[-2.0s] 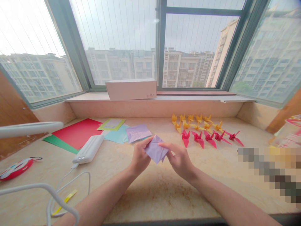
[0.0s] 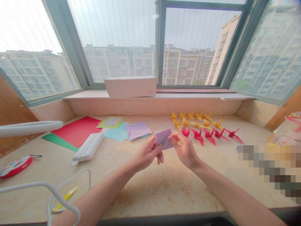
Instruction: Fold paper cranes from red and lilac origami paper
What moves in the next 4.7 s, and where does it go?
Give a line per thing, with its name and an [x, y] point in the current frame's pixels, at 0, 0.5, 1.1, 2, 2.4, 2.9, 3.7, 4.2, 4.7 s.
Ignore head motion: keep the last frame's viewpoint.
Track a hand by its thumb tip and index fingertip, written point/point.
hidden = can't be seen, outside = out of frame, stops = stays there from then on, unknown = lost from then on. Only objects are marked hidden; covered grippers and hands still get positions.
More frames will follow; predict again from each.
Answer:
folded lilac origami paper: [164, 139] [167, 138] [166, 137] [165, 148] [162, 147] [162, 145] [163, 143] [164, 139] [164, 140]
left hand: [166, 145]/[168, 139] [165, 143]/[165, 153] [164, 141]/[167, 147] [163, 146]/[161, 150] [160, 142]/[161, 144] [158, 138]/[159, 137] [159, 138]/[159, 136] [162, 140]/[161, 143] [166, 143]/[165, 156]
right hand: [170, 138]/[169, 140] [172, 136]/[172, 139] [172, 135]/[173, 131] [165, 144]/[163, 135] [165, 145]/[166, 145] [165, 146]/[162, 144] [168, 144]/[163, 142] [166, 140]/[167, 131] [165, 140]/[167, 140]

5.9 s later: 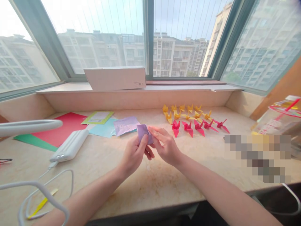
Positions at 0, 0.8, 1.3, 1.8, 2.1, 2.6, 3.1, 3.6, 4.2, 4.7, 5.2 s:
folded lilac origami paper: [145, 134] [147, 137] [152, 145] [151, 138] [148, 132] [150, 131] [151, 133] [153, 136] [155, 139] stops
left hand: [150, 135]/[152, 142] [150, 136]/[151, 142] [156, 142]/[156, 148] [152, 137]/[151, 138] [147, 136]/[149, 129] [148, 136]/[145, 122] [153, 139]/[155, 133] [151, 136]/[153, 136] [147, 137]/[152, 136] [148, 136]/[150, 133] [150, 136]/[152, 143]
right hand: [155, 138]/[147, 128] [153, 136]/[153, 139] [154, 136]/[153, 140] [155, 136]/[152, 135] [156, 137]/[152, 136] [157, 134]/[155, 134] [158, 131]/[159, 133] [154, 137]/[152, 130] [159, 135]/[159, 136] [157, 132]/[156, 131] [156, 131]/[154, 132]

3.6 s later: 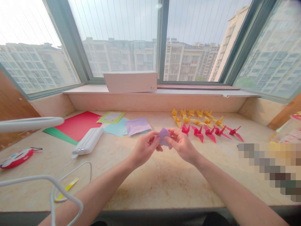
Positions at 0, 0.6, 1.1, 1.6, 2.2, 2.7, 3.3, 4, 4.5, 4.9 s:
folded lilac origami paper: [164, 137] [167, 140] [166, 138] [166, 139] [167, 138] [164, 133] [164, 132] [159, 131] [163, 132] [163, 133]
left hand: [163, 137]/[165, 137] [160, 137]/[164, 137] [160, 136]/[162, 134] [162, 136]/[163, 144] [165, 138]/[168, 147] [161, 135]/[164, 132] [161, 137]/[161, 131] [156, 131]/[162, 132] [158, 132]/[166, 134] [162, 137]/[164, 130]
right hand: [165, 138]/[164, 132] [170, 137]/[171, 137] [169, 133]/[167, 132] [168, 133]/[165, 134] [171, 133]/[168, 136] [171, 136]/[166, 132] [173, 133]/[169, 129] [165, 141]/[161, 138] [167, 139]/[166, 140] [171, 135]/[170, 133]

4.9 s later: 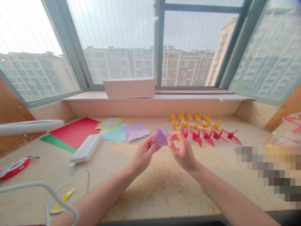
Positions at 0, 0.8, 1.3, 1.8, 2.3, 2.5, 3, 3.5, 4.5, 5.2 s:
folded lilac origami paper: [161, 138] [165, 139] [163, 141] [165, 139] [166, 138] [165, 137] [156, 136] [161, 139] [157, 135] [158, 139]
left hand: [160, 142]/[162, 135] [160, 144]/[163, 135] [157, 140]/[161, 135] [159, 141]/[161, 136] [159, 141]/[162, 138] [157, 139]/[162, 137] [152, 135]/[153, 131] [159, 142]/[155, 141] [155, 137]/[156, 145] [156, 138]/[159, 145]
right hand: [169, 140]/[169, 138] [175, 136]/[174, 131] [169, 140]/[169, 140] [171, 133]/[172, 129] [171, 133]/[172, 131] [172, 136]/[172, 135] [167, 145]/[164, 141] [168, 143]/[165, 141] [161, 148]/[155, 141] [161, 144]/[163, 141]

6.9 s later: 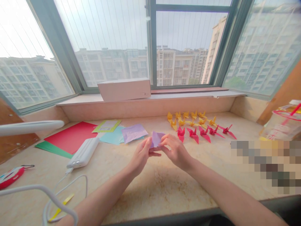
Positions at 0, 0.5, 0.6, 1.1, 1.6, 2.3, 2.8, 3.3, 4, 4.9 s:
folded lilac origami paper: [157, 141] [158, 142] [160, 141] [161, 139] [161, 151] [153, 149] [154, 144] [159, 140] [157, 146] [155, 146]
left hand: [153, 138]/[160, 140] [158, 142]/[159, 136] [159, 143]/[158, 135] [160, 145]/[158, 137] [159, 142]/[159, 144] [153, 138]/[153, 140] [150, 136]/[151, 139] [150, 137]/[151, 136] [153, 143]/[152, 144] [148, 143]/[152, 139]
right hand: [160, 146]/[160, 149] [163, 141]/[163, 140] [166, 138]/[165, 137] [166, 135]/[168, 132] [159, 143]/[158, 141] [157, 148]/[153, 139] [160, 145]/[155, 139] [167, 139]/[161, 134] [165, 144]/[157, 141] [163, 148]/[154, 146]

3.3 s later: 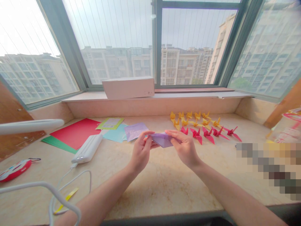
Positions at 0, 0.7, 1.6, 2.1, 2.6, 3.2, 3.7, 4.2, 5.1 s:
folded lilac origami paper: [162, 139] [160, 145] [158, 145] [162, 140] [163, 141] [164, 139] [164, 132] [159, 144] [160, 142]
left hand: [154, 135]/[155, 135] [157, 142]/[155, 142] [151, 141]/[156, 138] [159, 144]/[159, 132] [158, 140]/[159, 136] [154, 135]/[157, 137] [152, 133]/[156, 138] [161, 141]/[164, 143] [161, 141]/[157, 135]
right hand: [170, 138]/[165, 133] [168, 143]/[161, 140] [167, 147]/[158, 145] [168, 136]/[169, 132] [167, 137]/[164, 138] [169, 135]/[166, 139] [170, 137]/[168, 137] [164, 141]/[162, 137] [164, 141]/[163, 137]

